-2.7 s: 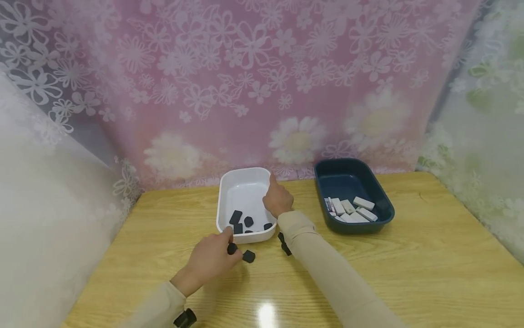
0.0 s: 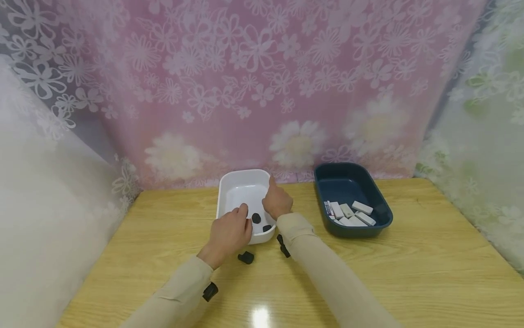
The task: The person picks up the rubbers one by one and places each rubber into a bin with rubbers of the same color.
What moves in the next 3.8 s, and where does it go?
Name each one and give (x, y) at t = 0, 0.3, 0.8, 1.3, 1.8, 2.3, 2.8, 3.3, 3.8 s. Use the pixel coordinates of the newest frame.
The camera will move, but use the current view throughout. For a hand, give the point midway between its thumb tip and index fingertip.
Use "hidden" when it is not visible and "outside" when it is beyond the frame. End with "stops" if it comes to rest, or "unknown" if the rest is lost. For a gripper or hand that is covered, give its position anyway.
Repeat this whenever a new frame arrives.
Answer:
black oblong rubber: (246, 258) (247, 256) (248, 254) (246, 256) (243, 259) (238, 214) (245, 202) hidden hidden
left hand: (252, 220) (253, 247) (253, 254) (254, 256) (250, 261) (245, 221) (251, 205) stops

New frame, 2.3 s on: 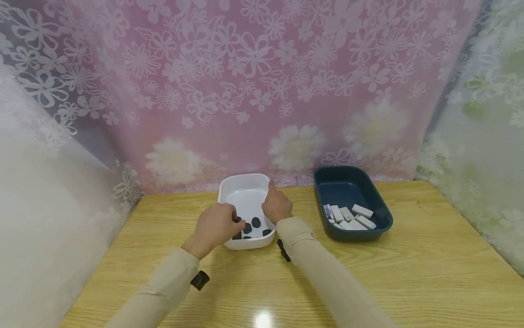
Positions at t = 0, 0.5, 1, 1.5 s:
black oblong rubber: (237, 219) (244, 206) hidden hidden
left hand: (244, 226) (251, 209) stops

